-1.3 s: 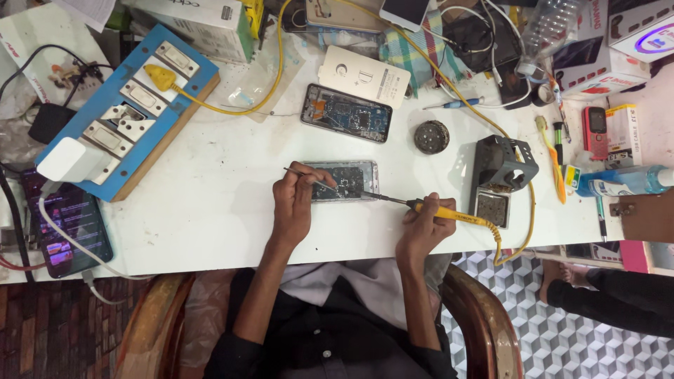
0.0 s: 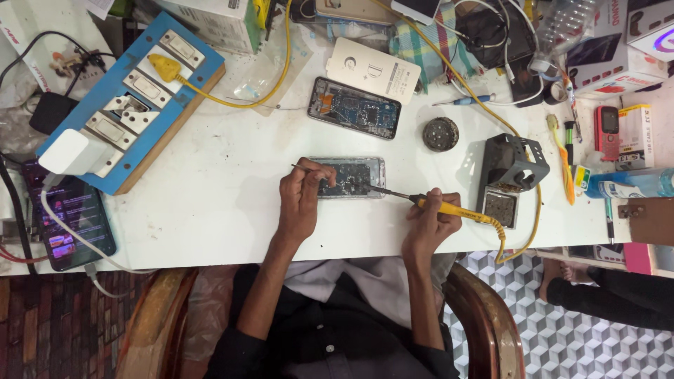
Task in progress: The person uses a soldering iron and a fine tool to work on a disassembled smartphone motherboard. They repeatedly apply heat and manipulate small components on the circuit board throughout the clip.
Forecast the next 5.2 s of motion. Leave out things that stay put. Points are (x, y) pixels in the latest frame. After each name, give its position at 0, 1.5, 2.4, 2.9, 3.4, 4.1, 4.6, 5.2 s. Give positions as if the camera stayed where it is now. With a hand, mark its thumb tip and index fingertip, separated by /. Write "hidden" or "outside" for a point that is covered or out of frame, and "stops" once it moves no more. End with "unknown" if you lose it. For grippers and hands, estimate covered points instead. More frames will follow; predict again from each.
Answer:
yellow soldering iron: (428, 202) (430, 201) (429, 201) (429, 193) (427, 189) stops
right hand: (437, 189)/(430, 203) (444, 186)/(435, 201) (446, 187)/(436, 202) (442, 179)/(433, 193) (443, 174)/(433, 192) (444, 171)/(433, 188) (442, 171)/(433, 187) (438, 169)/(430, 185)

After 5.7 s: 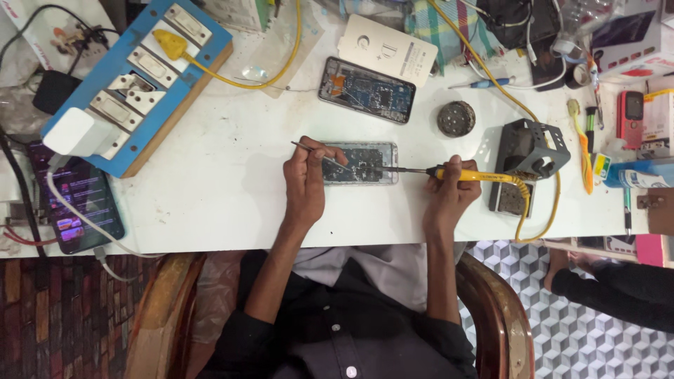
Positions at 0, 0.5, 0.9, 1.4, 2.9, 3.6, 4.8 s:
right hand: (457, 157)/(447, 173) (455, 156)/(445, 172) (450, 154)/(440, 170) (460, 157)/(449, 176) (448, 152)/(435, 169) (447, 152)/(433, 167) (443, 166)/(428, 179)

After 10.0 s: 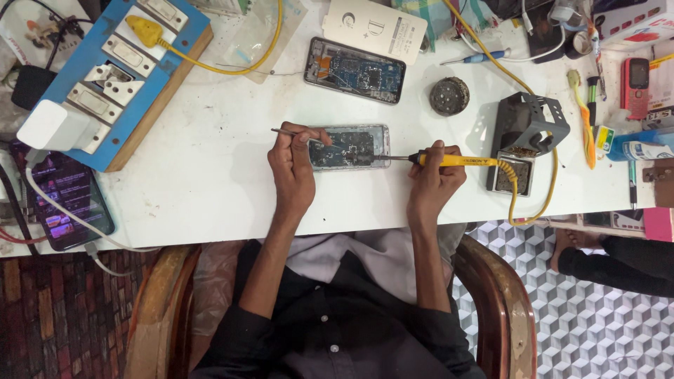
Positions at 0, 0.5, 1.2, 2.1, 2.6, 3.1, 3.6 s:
yellow soldering iron: (425, 159) (430, 162) (431, 165) (431, 167) (443, 182) (437, 176) (438, 176)
right hand: (440, 143)/(428, 157) (447, 145)/(435, 161) (448, 149)/(435, 164) (447, 149)/(437, 166) (462, 166)/(448, 179) (454, 160)/(443, 174) (457, 161)/(443, 173)

